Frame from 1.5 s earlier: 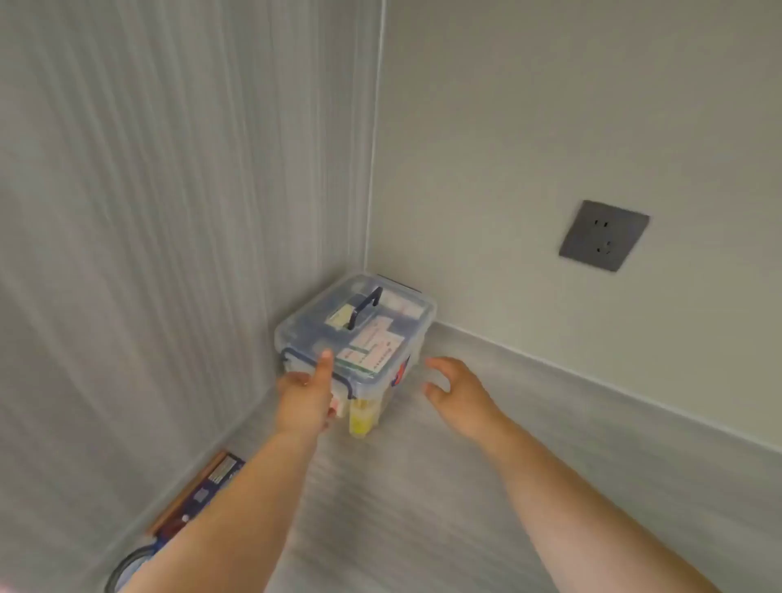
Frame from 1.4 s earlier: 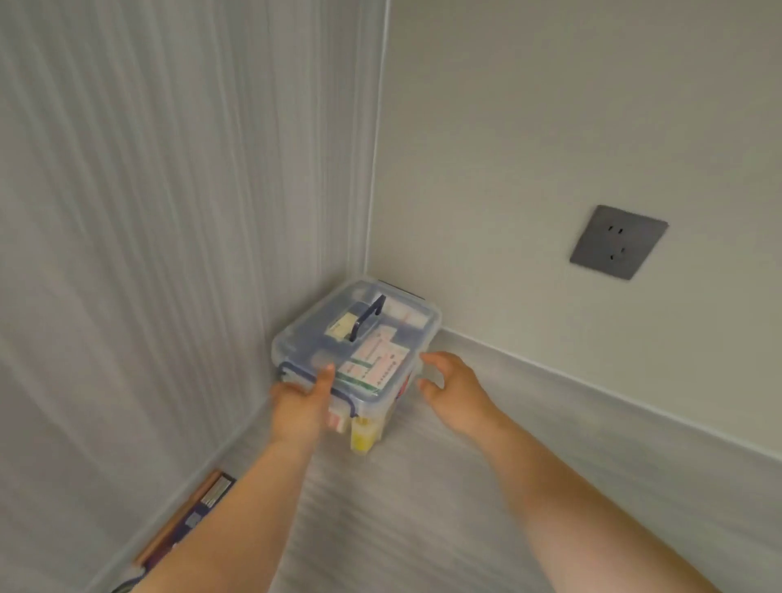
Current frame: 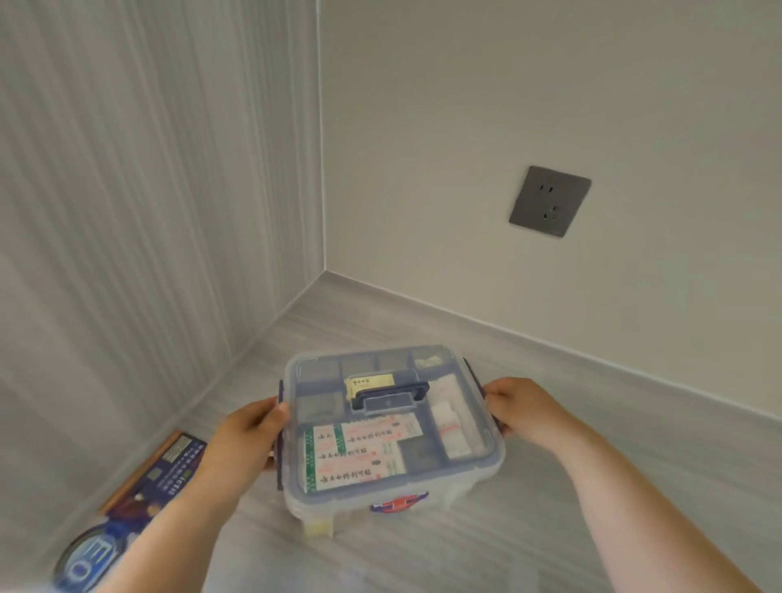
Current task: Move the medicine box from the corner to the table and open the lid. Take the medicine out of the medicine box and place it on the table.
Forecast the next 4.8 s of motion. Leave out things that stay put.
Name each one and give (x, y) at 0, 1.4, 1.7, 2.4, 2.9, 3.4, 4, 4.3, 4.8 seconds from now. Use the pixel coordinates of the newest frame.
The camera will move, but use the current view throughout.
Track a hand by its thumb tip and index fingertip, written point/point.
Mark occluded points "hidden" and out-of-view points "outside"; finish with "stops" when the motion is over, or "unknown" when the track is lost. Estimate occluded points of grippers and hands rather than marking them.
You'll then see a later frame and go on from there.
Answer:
clear plastic medicine box: (389, 455) (394, 472) stops
clear lid with blue handle: (389, 416) (394, 437) (397, 432) (444, 316) (423, 346) stops
left hand: (282, 403)/(302, 411) (306, 419)/(294, 377) (269, 420)/(283, 379) (332, 378)/(327, 342) (336, 377)/(345, 349) (330, 380)/(342, 352) (317, 398)/(325, 372) (333, 447)/(344, 417) (330, 417)/(344, 407)
right hand: (490, 403)/(478, 421) (410, 420)/(397, 390) (409, 406)/(393, 393) (457, 295)/(452, 289) (429, 334)/(426, 333) (441, 329)/(441, 321) (496, 381)/(489, 357) (436, 417)/(422, 396) (420, 418)/(410, 406)

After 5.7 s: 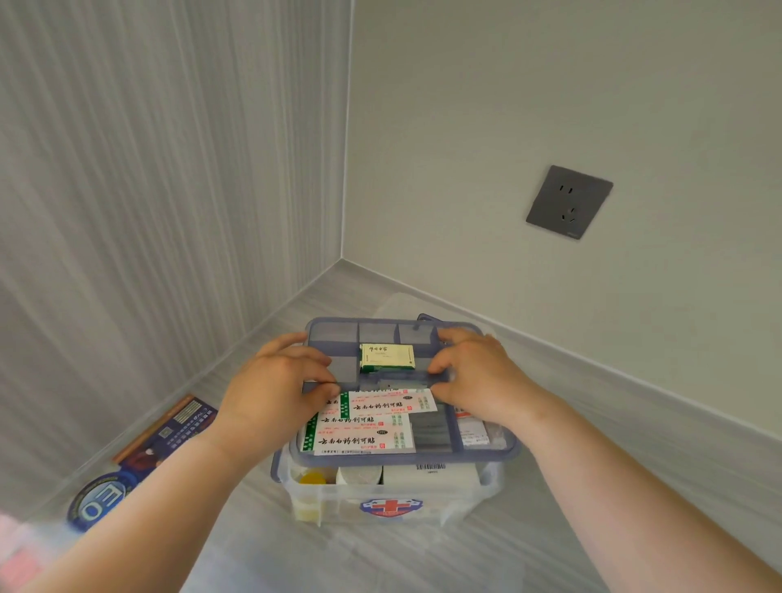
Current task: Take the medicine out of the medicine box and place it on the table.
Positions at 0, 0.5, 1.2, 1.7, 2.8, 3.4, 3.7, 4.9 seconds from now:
blue compartment tray with bandages: (401, 389) (529, 364) (551, 425) (553, 439) stops
stack of white and green medicine sachets: hidden (425, 416) (425, 416) (425, 416) (412, 421) (476, 383) (567, 503) (518, 553)
left hand: (333, 380)/(339, 378) (404, 351)/(412, 325) (390, 352)/(395, 347) (388, 359)/(390, 345) (365, 428)/(367, 396) (400, 500)/(383, 475) (400, 495)/(385, 482) (400, 519)/(362, 519)
right hand: (425, 376)/(416, 362) (551, 365)/(546, 351) (577, 427)/(566, 421) (576, 446)/(569, 437) (408, 448)/(400, 394) (469, 385)/(469, 368) (562, 501)/(553, 483) (397, 431)/(392, 402)

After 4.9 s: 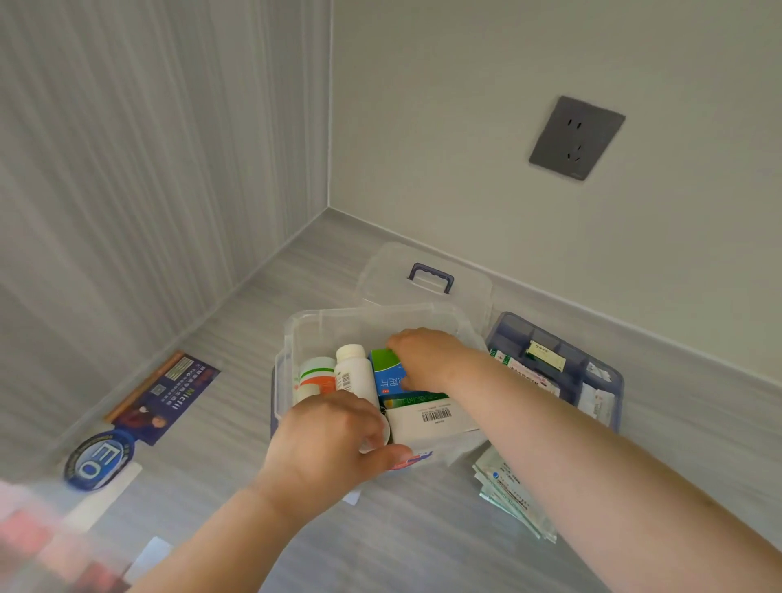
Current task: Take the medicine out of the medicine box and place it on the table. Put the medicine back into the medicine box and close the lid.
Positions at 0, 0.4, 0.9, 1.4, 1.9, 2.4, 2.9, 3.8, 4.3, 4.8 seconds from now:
stack of white and green medicine sachets: (513, 492) (513, 492) (513, 492) (513, 492) (513, 492) (513, 492) (513, 492) (513, 492) (516, 490) (532, 496)
blue and green medicine carton: (397, 370) (406, 384) (434, 316) outside outside outside outside outside stops
left hand: (415, 461)/(375, 463) (408, 469)/(359, 465) (377, 356)/(378, 318) outside outside outside outside (454, 469)/(421, 443) (415, 459)/(411, 441) (440, 444)/(416, 441)
right hand: (400, 379)/(393, 351) (398, 401)/(394, 355) (422, 295)/(432, 278) outside outside outside outside (541, 476)/(551, 445) (501, 495)/(526, 448) (515, 498)/(524, 484)

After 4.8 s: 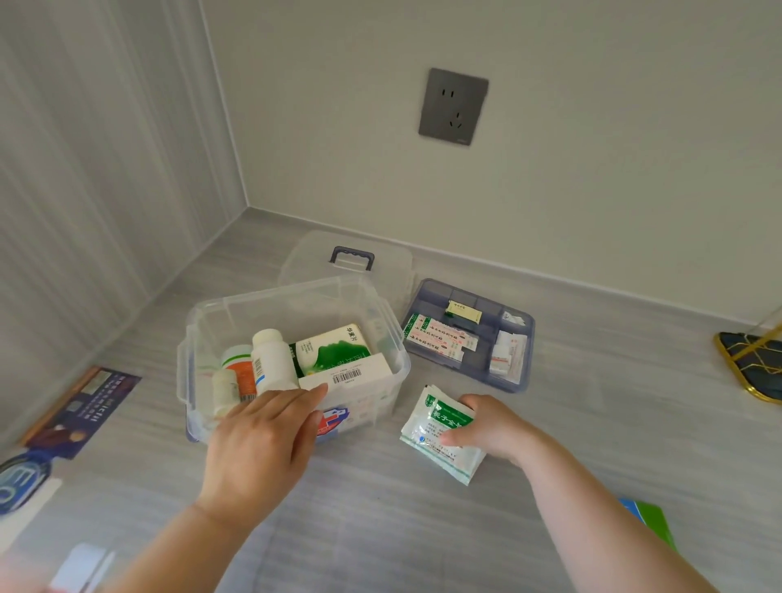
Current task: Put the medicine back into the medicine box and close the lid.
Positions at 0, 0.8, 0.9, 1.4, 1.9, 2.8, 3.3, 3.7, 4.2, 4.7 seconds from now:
blue compartment tray with bandages: (468, 334) (468, 334) (468, 334) (468, 334) (468, 334) (468, 334) (463, 336) (471, 331) (470, 259) (307, 330)
stack of white and green medicine sachets: (445, 433) (401, 268) (357, 269) (328, 336) (322, 346) (302, 327) (302, 327) (302, 327) (302, 327) hidden
left hand: (325, 391)/(322, 400) (267, 376)/(266, 380) (263, 378)/(265, 382) (264, 381)/(268, 386) (261, 377)/(267, 384) (378, 330)/(381, 344) (425, 305)/(427, 300) (423, 304)/(426, 301) (395, 250)/(404, 253) (210, 345)/(225, 342)
right hand: (435, 439)/(441, 424) (401, 279)/(398, 253) (363, 286)/(355, 259) (332, 347)/(327, 335) (327, 365)/(320, 327) (484, 330)/(482, 322) (485, 328)/(475, 322) (496, 319)/(484, 312) (502, 255)/(483, 241) (334, 305)/(310, 296)

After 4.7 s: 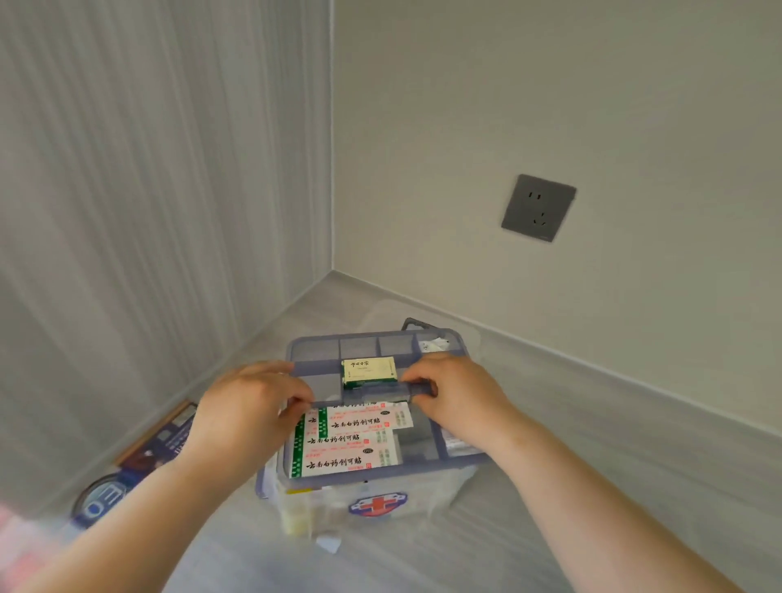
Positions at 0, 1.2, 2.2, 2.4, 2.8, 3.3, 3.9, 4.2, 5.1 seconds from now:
clear lid with blue handle: (419, 324) (419, 324) (408, 332) (408, 335) (429, 322) (474, 286) (352, 379) (348, 384) (349, 387)
blue compartment tray with bandages: (381, 406) (356, 400) stops
left hand: (298, 409)/(311, 409) (291, 421)/(259, 383) (333, 342)/(329, 326) (336, 342)/(330, 329) (333, 345)/(330, 329) (298, 346)/(303, 326) (239, 376)/(254, 372) (264, 387)/(266, 367) (267, 398)/(259, 368)
right hand: (410, 385)/(388, 373) (443, 395)/(453, 363) (432, 326)/(428, 324) (431, 330)/(432, 330) (440, 312)/(437, 310) (505, 252)/(493, 246) (369, 347)/(356, 344) (366, 356)/(351, 353) (356, 364)/(342, 328)

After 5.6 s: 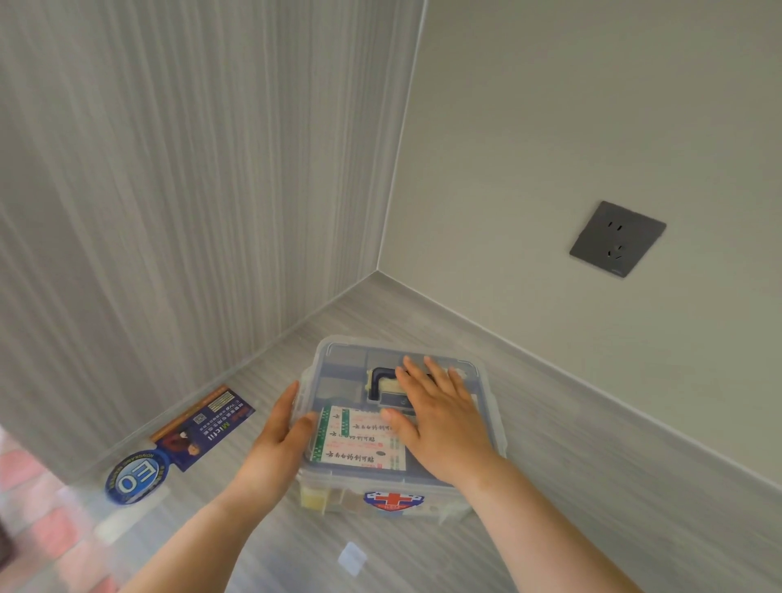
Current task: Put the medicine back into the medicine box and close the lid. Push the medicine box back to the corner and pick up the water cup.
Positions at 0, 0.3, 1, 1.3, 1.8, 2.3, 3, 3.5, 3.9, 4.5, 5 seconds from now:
clear plastic medicine box: (397, 452) (397, 452) (397, 452) (397, 452) (397, 452) (397, 452) (384, 419) (369, 336) (357, 309) (358, 320) (358, 320)
clear lid with blue handle: (401, 408) (399, 411) (399, 411) (399, 411) (399, 411) (399, 411) (391, 385) (374, 298) (366, 269) (367, 289) (367, 289)
blue compartment tray with bandages: (398, 417) (398, 417) (398, 417) (398, 417) (398, 417) (398, 417) (387, 393) (372, 309) (363, 282) (385, 300) (385, 300)
left hand: (311, 405)/(305, 372) (313, 413)/(284, 385) (321, 404)/(315, 373) (326, 401)/(310, 357) (413, 420)/(395, 364) (419, 422)/(397, 364) (383, 439)/(377, 397) (397, 365)/(383, 335) (391, 317)/(377, 288) (428, 538)/(429, 536) outside/(452, 575)
right hand: (381, 404)/(393, 356) (382, 404)/(392, 357) (367, 415)/(376, 364) (379, 405)/(392, 353) (473, 413)/(461, 425) (481, 412)/(476, 393) (460, 402)/(478, 377) (415, 328)/(439, 306) (406, 317)/(415, 297) outside outside

